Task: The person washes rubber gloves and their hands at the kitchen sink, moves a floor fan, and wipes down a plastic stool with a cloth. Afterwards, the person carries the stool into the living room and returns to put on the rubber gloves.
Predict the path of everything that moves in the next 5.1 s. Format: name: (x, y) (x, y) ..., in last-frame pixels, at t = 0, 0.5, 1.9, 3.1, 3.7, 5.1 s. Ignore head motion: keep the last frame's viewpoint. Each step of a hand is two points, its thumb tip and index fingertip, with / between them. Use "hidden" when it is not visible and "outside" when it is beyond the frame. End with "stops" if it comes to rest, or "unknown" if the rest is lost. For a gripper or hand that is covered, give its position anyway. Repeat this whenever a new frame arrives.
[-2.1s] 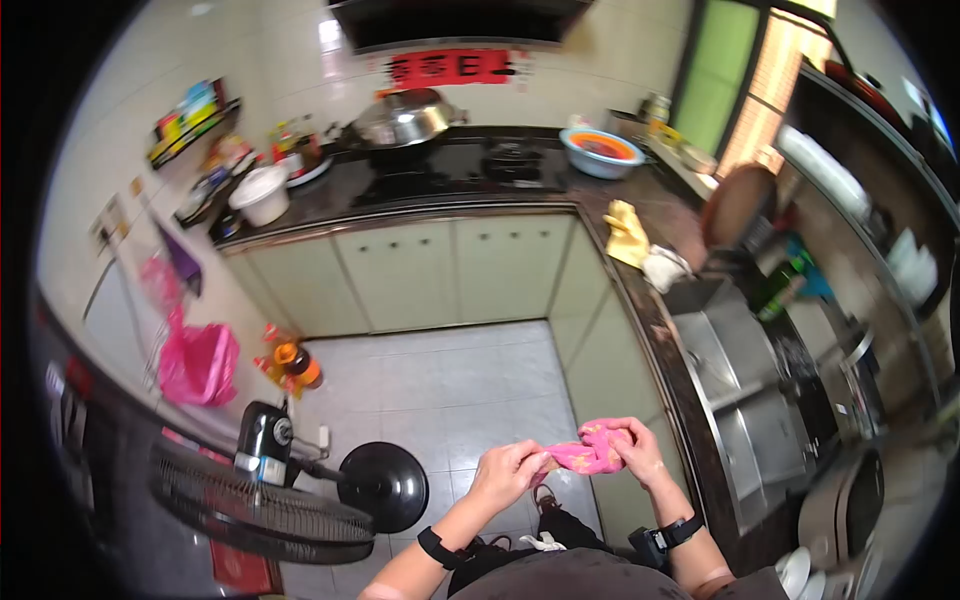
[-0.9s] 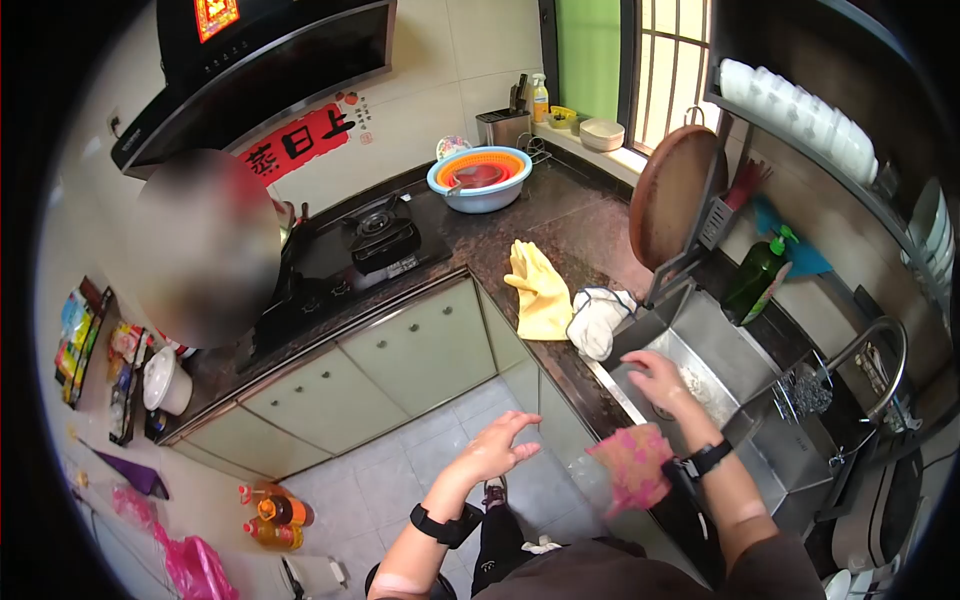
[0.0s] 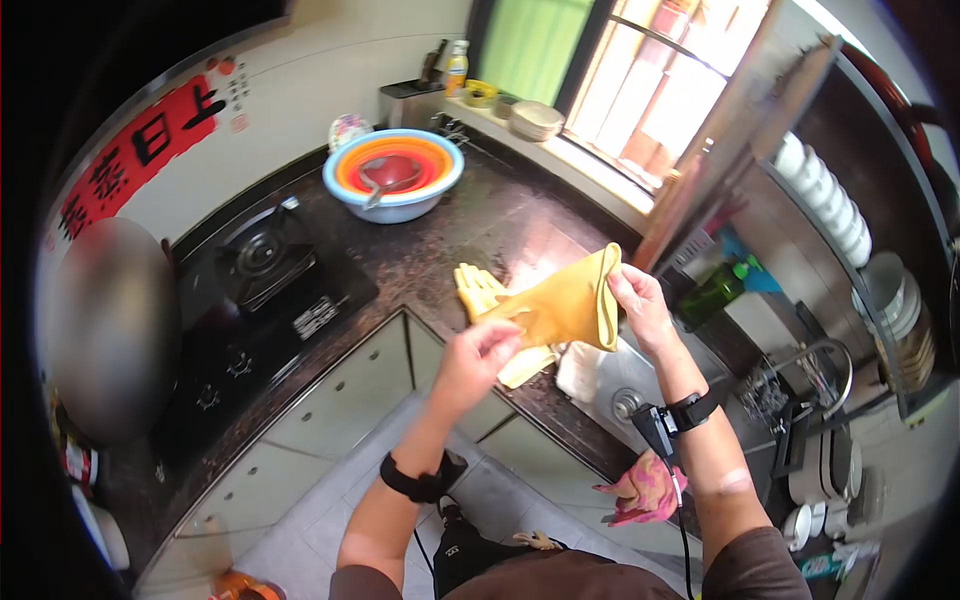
yellow rubber glove: (558, 304) (749, 402) (743, 320) (798, 353) (799, 364) hidden
left hand: (515, 340)/(520, 331) (719, 409)/(712, 394) unknown
right hand: (611, 271)/(597, 272) (792, 364)/(773, 364) (733, 373)/(728, 373) (768, 407)/(761, 400) (781, 426)/(774, 409) unknown

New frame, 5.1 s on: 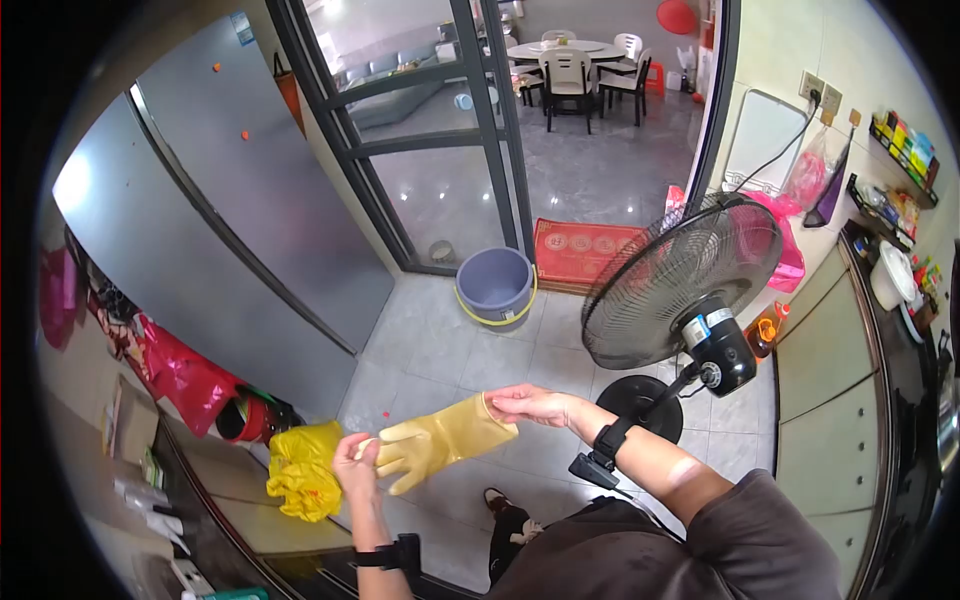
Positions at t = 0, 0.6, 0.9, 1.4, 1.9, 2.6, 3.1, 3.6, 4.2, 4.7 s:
yellow rubber glove: (441, 436) (332, 356) (409, 355) (391, 377) (436, 353) (385, 294) (340, 285) (348, 277) (351, 288) (326, 312)
left hand: (376, 439)/(367, 432) (260, 331)/(256, 320) (396, 376)/(381, 368) (426, 348)/(420, 347) (439, 353)/(436, 351) (421, 347)/(410, 347) (368, 325)/(359, 313) (384, 322)/(381, 315) (394, 324)/(396, 327) (345, 331)/(353, 340)
right hand: (493, 399)/(482, 398) (416, 337)/(412, 340) (383, 351)/(384, 354) (435, 353)/(425, 353) (443, 356)/(438, 351) (394, 320)/(391, 310) (363, 311)/(359, 297) (372, 300)/(369, 292) (338, 270)/(331, 275) (305, 291)/(295, 301)

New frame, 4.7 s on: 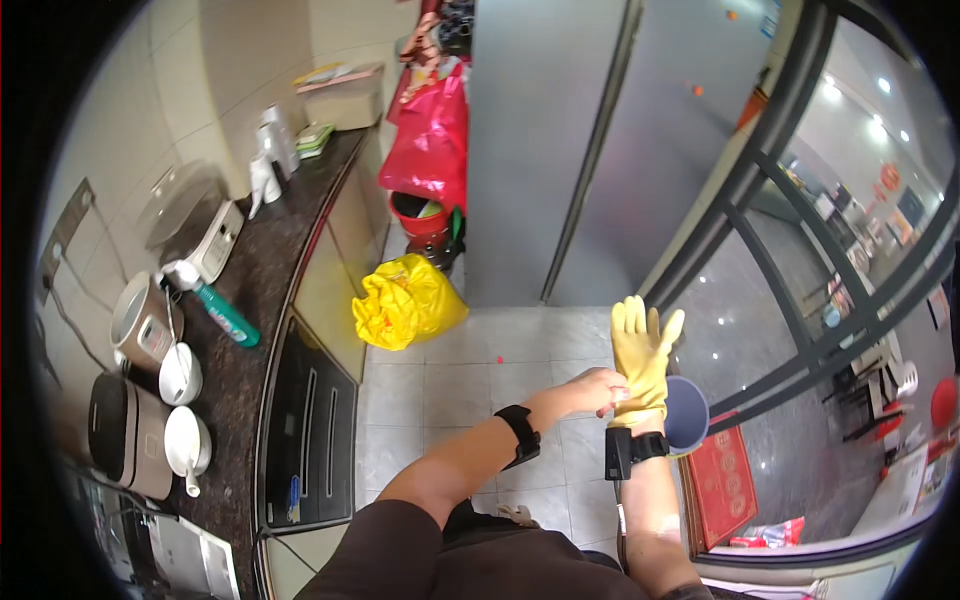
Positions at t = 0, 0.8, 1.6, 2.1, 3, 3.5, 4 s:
yellow rubber glove: (641, 360) (397, 477) hidden hidden hidden hidden hidden
left hand: (626, 388)/(618, 398) (424, 504)/(419, 505) unknown
right hand: (658, 332)/(635, 313) (368, 451)/(346, 450) unknown

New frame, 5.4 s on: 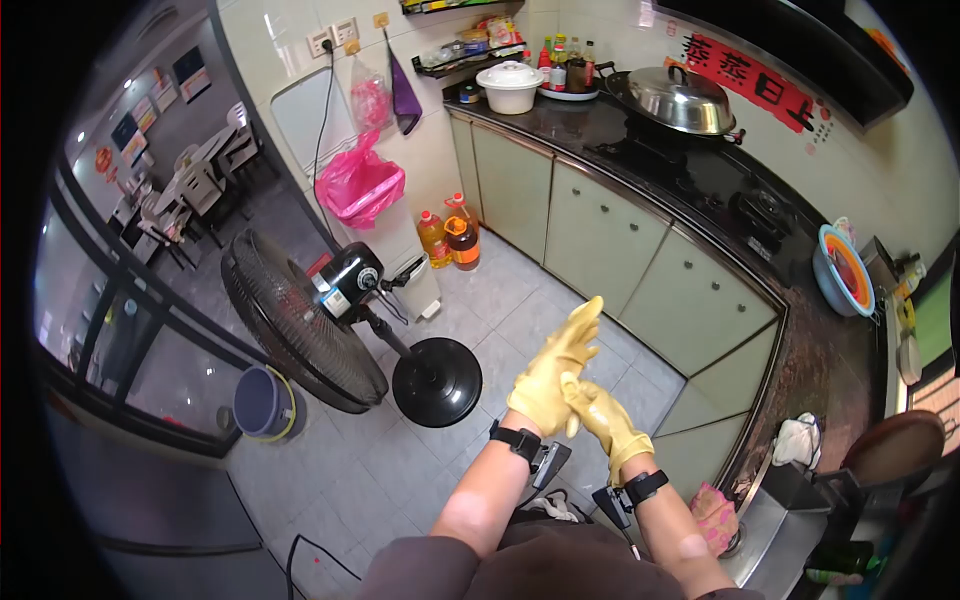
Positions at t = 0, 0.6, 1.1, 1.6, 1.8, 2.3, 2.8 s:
yellow rubber glove: (609, 423) (534, 417) (493, 420) (685, 341) (862, 442) hidden hidden
yellow rubber glove: (555, 369) (476, 386) (427, 384) (587, 267) (823, 366) hidden hidden
left hand: (576, 325)/(586, 312) (497, 377)/(507, 365) (458, 343)/(472, 329) (620, 189)/(671, 166) (879, 299)/(915, 289) outside (819, 583)/(814, 584)
right hand: (563, 389)/(557, 400) (477, 375)/(492, 394) (448, 378)/(461, 399) (687, 256)/(658, 232) (885, 350)/(864, 344) unknown

